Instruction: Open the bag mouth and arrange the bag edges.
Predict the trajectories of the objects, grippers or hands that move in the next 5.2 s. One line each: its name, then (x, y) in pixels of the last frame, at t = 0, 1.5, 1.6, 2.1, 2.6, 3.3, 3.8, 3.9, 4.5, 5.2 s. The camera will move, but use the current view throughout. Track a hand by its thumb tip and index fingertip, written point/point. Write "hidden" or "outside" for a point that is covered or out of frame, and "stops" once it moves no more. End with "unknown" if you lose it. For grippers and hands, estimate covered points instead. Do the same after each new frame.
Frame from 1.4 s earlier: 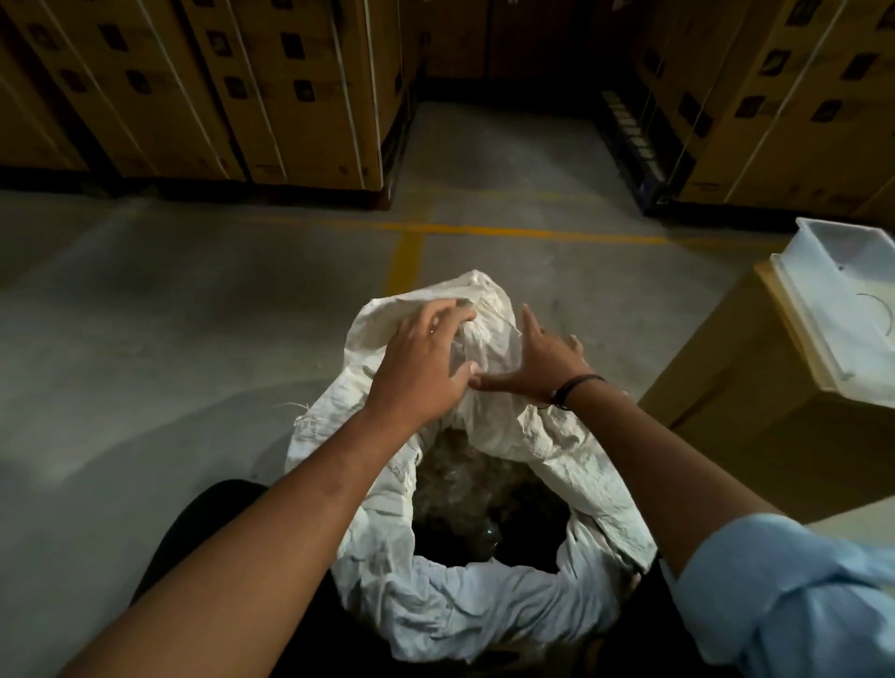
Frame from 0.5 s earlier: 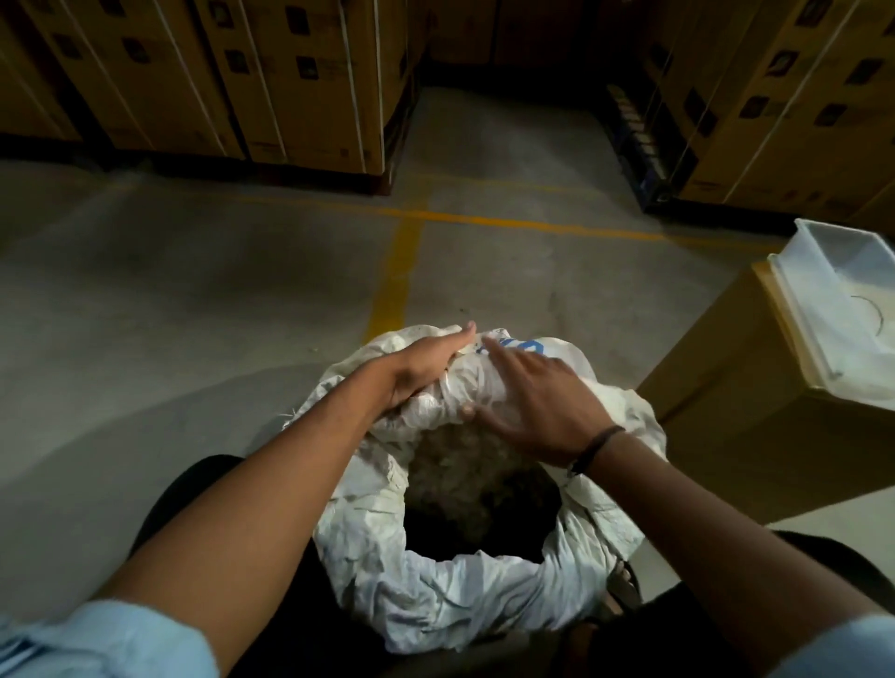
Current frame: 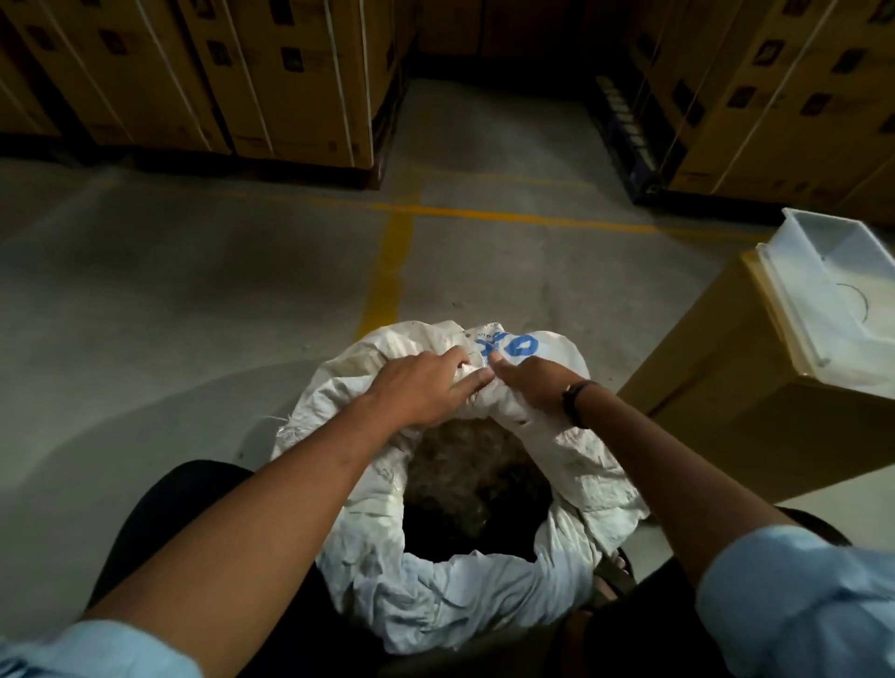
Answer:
white woven sack: (464, 486) (461, 456) (454, 455) (454, 460) (469, 462) (468, 451) (444, 438) (438, 435) (449, 442) (454, 433)
left hand: (489, 369)/(460, 361) (376, 287)/(388, 308) (381, 262)/(367, 279) (527, 314)/(501, 351) (522, 293)/(509, 295) (551, 296)/(529, 312) (584, 358)/(561, 373) (571, 341)/(547, 361) (595, 388)/(580, 395) (595, 394)/(583, 378)
right hand: (487, 355)/(498, 374) (513, 385)/(532, 373) (512, 396)/(529, 386) (507, 380)/(550, 348) (573, 418)/(558, 419) (559, 397)/(582, 402) (533, 432)/(569, 410) (535, 434)/(583, 413) (567, 423)/(559, 420) (600, 417)/(607, 415)

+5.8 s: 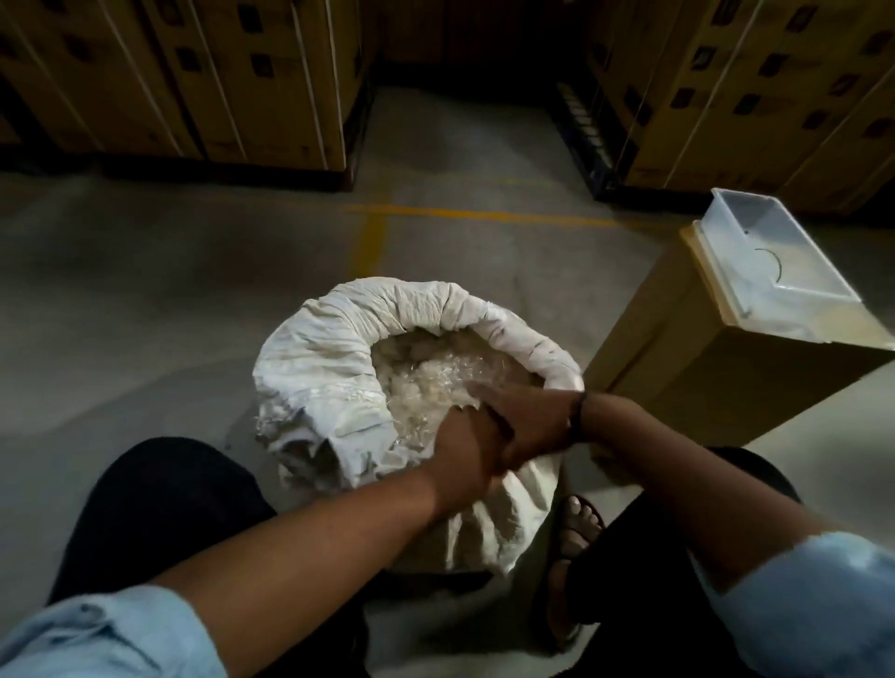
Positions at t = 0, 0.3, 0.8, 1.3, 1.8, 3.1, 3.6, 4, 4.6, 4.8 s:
white woven sack: (420, 412) (437, 418) (443, 413) (450, 423) (450, 416) (436, 399) (449, 415) (438, 414) (430, 405) (432, 404)
left hand: (512, 440)/(507, 416) (511, 526)/(507, 473) (492, 448)/(500, 434) (422, 466)/(442, 411) (440, 411)/(465, 388) (430, 447)/(432, 424) (365, 290)/(373, 316) (373, 288)/(297, 304) (348, 287)/(370, 302) (336, 292)/(365, 306)
right hand: (505, 465)/(471, 376) (520, 500)/(491, 429) (500, 483)/(504, 392) (512, 450)/(524, 426) (478, 431)/(474, 396) (420, 484)/(434, 413) (431, 484)/(428, 433) (446, 484)/(443, 421) (357, 473)/(400, 390) (340, 422)/(390, 339)

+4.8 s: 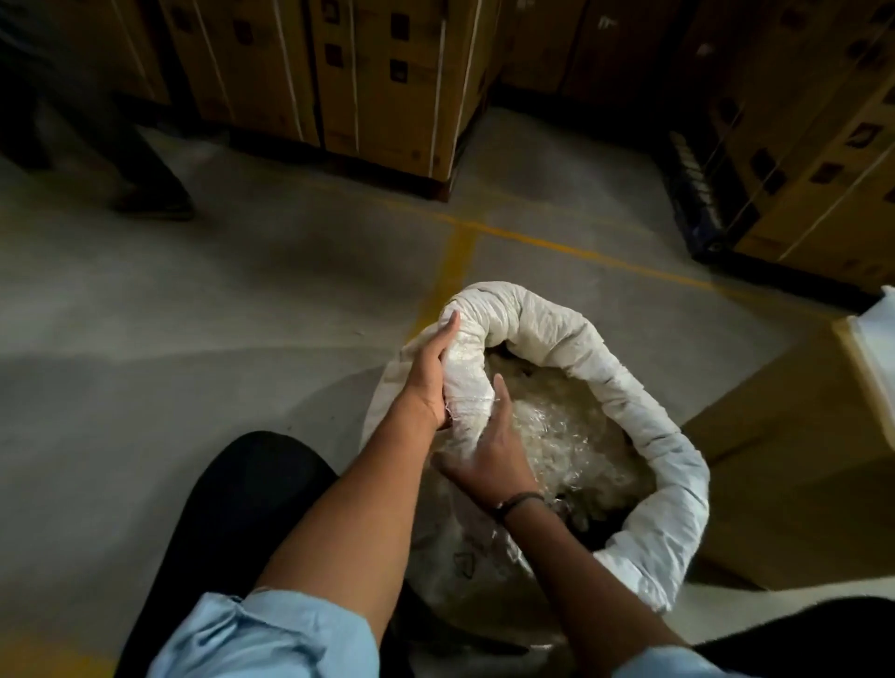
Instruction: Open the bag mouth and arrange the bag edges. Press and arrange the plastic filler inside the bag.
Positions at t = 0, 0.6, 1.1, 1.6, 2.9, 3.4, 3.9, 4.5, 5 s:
white woven sack: (538, 459) (527, 463) (515, 466) (515, 468) (523, 464) (514, 466) (529, 462) (534, 477) (532, 483)
left hand: (463, 316)/(480, 333) (467, 364)/(469, 377) (485, 377)/(440, 331) (479, 340)/(475, 357) (509, 327)/(477, 349) (473, 304)/(467, 302) (574, 449)/(554, 440) (531, 633)/(496, 568) (464, 596)/(499, 552)
right hand: (440, 453)/(506, 377) (434, 483)/(497, 426) (434, 581)/(445, 564) (489, 370)/(513, 303) (529, 346)/(559, 370) (572, 394)/(605, 397) (596, 439)/(592, 408) (570, 601)/(562, 551) (531, 599)/(524, 554)

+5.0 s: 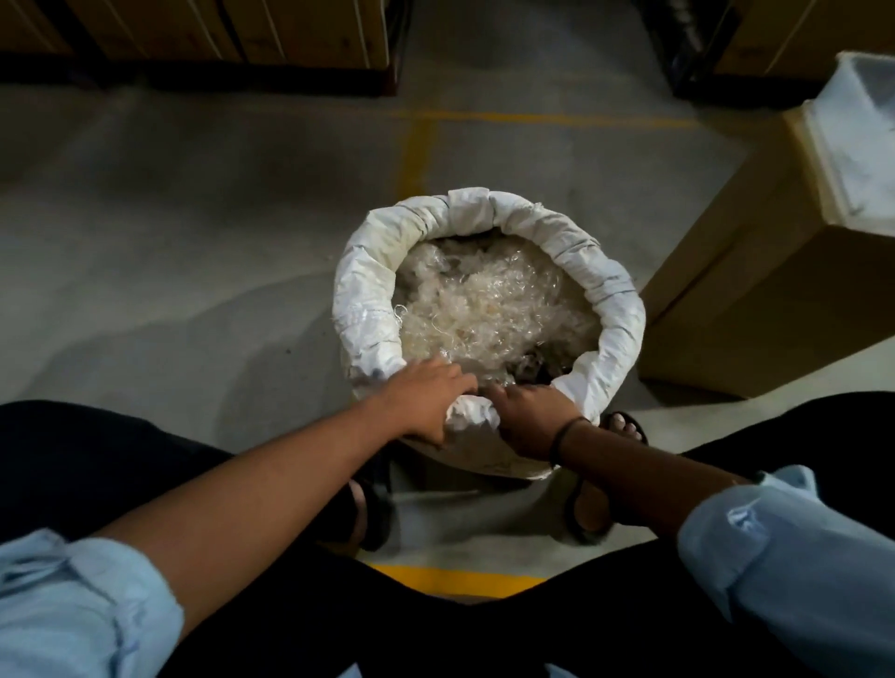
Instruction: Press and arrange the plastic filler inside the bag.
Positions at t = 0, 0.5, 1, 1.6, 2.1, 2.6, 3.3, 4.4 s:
white woven sack: (487, 331) (477, 338) (474, 331) (461, 319) (459, 321) (460, 327) (468, 312) (480, 321)
clear crumpled plastic filler: (492, 310) (492, 310) (492, 310) (478, 299) (477, 296) (484, 299) (485, 290) (493, 295)
left hand: (440, 431)/(467, 394) (367, 375)/(383, 350) (486, 350)/(491, 321) (522, 371)/(519, 361) (545, 350)/(545, 347) (546, 342)/(547, 344) (509, 369)/(506, 362) (497, 358)/(487, 345)
right hand: (500, 423)/(491, 391) (499, 450)/(486, 380) (568, 332)/(566, 302) (564, 280)/(592, 229) (553, 294)/(595, 248) (606, 257)/(609, 259) (538, 397)/(513, 355) (502, 363)/(504, 330)

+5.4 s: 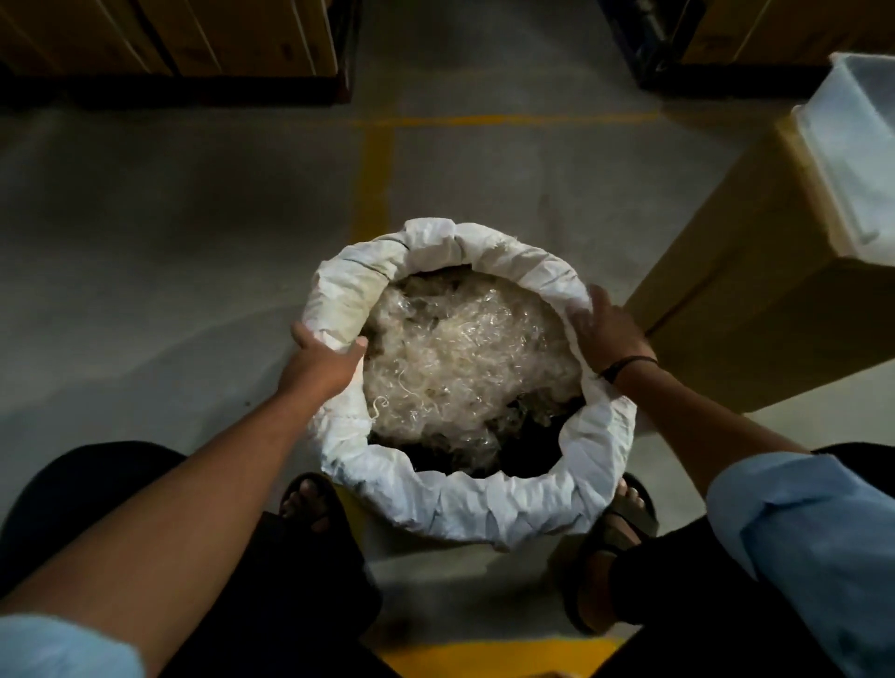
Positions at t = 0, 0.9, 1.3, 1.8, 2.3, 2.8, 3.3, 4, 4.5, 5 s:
white woven sack: (468, 380) (467, 394) (462, 396) (462, 402) (467, 385) (463, 387) (471, 390) (461, 382) stops
left hand: (361, 341)/(293, 326) (369, 394)/(306, 428) (241, 391)/(295, 403) (488, 518)/(478, 457) (447, 480)/(449, 441) (410, 288)/(369, 240) (381, 280)/(350, 274) (464, 352)/(422, 286) (463, 346)/(433, 298) (436, 307)/(426, 259)
right hand: (571, 307)/(592, 290) (577, 364)/(640, 359) (638, 344)/(633, 375) (489, 534)/(466, 429) (503, 477)/(510, 424) (490, 338)/(509, 276) (501, 262)/(504, 238) (510, 349)/(515, 288) (488, 332)/(493, 295) (474, 295)/(473, 243)

